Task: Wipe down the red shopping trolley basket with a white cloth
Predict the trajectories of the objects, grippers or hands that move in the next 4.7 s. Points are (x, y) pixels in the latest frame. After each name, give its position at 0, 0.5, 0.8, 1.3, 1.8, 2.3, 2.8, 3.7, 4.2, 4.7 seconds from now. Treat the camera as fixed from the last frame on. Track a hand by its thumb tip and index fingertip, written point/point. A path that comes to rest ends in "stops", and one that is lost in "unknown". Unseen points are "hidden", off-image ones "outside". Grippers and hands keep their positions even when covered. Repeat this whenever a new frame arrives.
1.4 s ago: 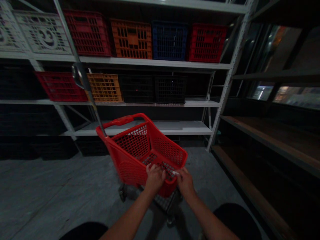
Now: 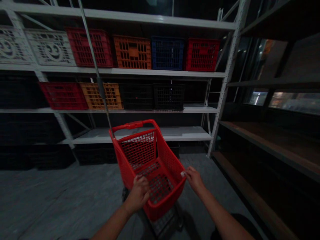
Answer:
white cloth: (183, 174) (171, 192) (169, 180) (167, 185) (163, 189) (157, 198) (163, 159) (154, 176) (174, 139) (170, 149)
left hand: (149, 190)/(148, 197) (165, 193)/(163, 195) (167, 196)/(162, 203) (162, 195)/(159, 202) (158, 194)/(155, 202) (153, 194)/(150, 202) (146, 195)/(144, 204) (149, 194)/(150, 198) unknown
right hand: (185, 173)/(181, 173) (173, 192)/(166, 194) (171, 178)/(166, 179) (170, 186)/(166, 187) (167, 190)/(162, 190) (161, 200)/(155, 200) (165, 162)/(161, 162) (158, 178)/(152, 179) (174, 143)/(171, 143) (171, 151)/(167, 152)

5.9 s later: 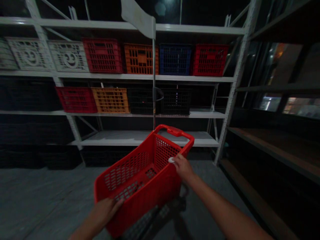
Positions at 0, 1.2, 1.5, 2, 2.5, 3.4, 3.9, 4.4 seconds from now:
white cloth: (171, 160) (194, 159) (187, 166) (187, 161) (188, 166) (190, 172) (192, 159) (188, 164)
left hand: (123, 197)/(116, 210) (154, 175)/(149, 181) (154, 177)/(149, 181) (159, 175)/(154, 178) (168, 174)/(161, 176) (176, 170)/(176, 172) (177, 170)/(176, 175) (173, 170)/(173, 175)
right hand: (176, 162)/(171, 161) (195, 166)/(190, 163) (189, 171)/(185, 170) (190, 160)/(187, 163) (186, 161)/(184, 163) (191, 180)/(184, 171) (196, 160)/(190, 161) (191, 161)/(187, 166)

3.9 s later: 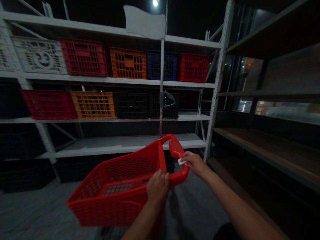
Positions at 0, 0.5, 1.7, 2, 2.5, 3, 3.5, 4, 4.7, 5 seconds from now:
red shopping trolley: (130, 187) (132, 184) (137, 178) (139, 180) (140, 180) (139, 177) (138, 178) (139, 176) (144, 175) (144, 174)
white cloth: (182, 161) (178, 167) (178, 164) (173, 164) (166, 158) (161, 167) (162, 161) (161, 159) (166, 170) (184, 157)
left hand: (167, 174)/(167, 179) (164, 174)/(163, 180) (150, 180)/(153, 181) (146, 182)/(149, 181) (174, 184)/(168, 174) (170, 186)/(164, 177) (167, 187)/(163, 177) (161, 190)/(157, 180) (155, 191)/(153, 180) (156, 190)/(153, 179)
right hand: (185, 162)/(179, 163) (180, 163)/(177, 168) (182, 168)/(176, 165) (179, 165)/(171, 165) (171, 156)/(165, 159) (162, 163)/(159, 169) (165, 157)/(160, 162) (164, 163)/(156, 165) (173, 181)/(165, 173) (189, 163)/(185, 156)

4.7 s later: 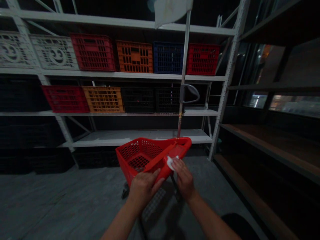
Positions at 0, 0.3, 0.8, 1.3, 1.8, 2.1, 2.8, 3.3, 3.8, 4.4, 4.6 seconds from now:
white cloth: (171, 162) (190, 151) (186, 151) (177, 163) (174, 160) (186, 142) (178, 155) (147, 156) (160, 157) (185, 157) (175, 163)
left hand: (161, 180)/(159, 170) (162, 179)/(159, 170) (160, 181)/(158, 170) (161, 180)/(160, 170) (160, 181)/(160, 171) (157, 181)/(157, 171) (162, 172)/(158, 161) (163, 174)/(165, 165) (162, 174)/(164, 166) (158, 174)/(159, 166) (159, 174)/(161, 165)
right hand: (178, 172)/(170, 164) (194, 157)/(190, 150) (187, 152)/(187, 149) (174, 169)/(174, 167) (174, 163)/(175, 164) (187, 143)/(185, 141) (177, 151)/(176, 154) (149, 159)/(148, 161) (164, 155)/(164, 157) (188, 156)/(187, 158) (179, 163)/(175, 163)

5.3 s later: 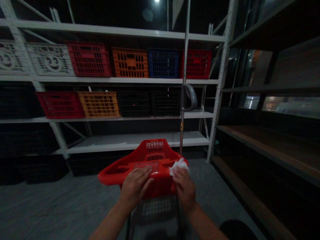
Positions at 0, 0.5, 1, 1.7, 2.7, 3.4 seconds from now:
red shopping trolley: (149, 169) (149, 169) (150, 172) (156, 168) (162, 164) (163, 170)
white cloth: (178, 167) (183, 160) (173, 175) (166, 170) (160, 178) (171, 168)
left hand: (151, 178)/(153, 169) (149, 181)/(152, 170) (145, 186)/(145, 175) (139, 174)/(140, 163) (151, 172)/(150, 178) (134, 175)/(137, 175)
right hand: (177, 180)/(170, 179) (186, 162)/(183, 162) (172, 171)/(171, 173) (174, 172)/(170, 172) (161, 182)/(158, 183) (175, 173)/(168, 170)

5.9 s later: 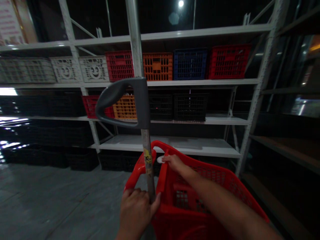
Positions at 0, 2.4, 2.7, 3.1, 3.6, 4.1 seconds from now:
red shopping trolley: (190, 197) (194, 209) (194, 209) (194, 209) (194, 209) (191, 209)
white cloth: (161, 159) hidden outside outside outside (210, 204)
right hand: (164, 160)/(161, 162) (196, 166)/(198, 168) (204, 197)/(200, 191) outside outside (221, 222)/(210, 203)

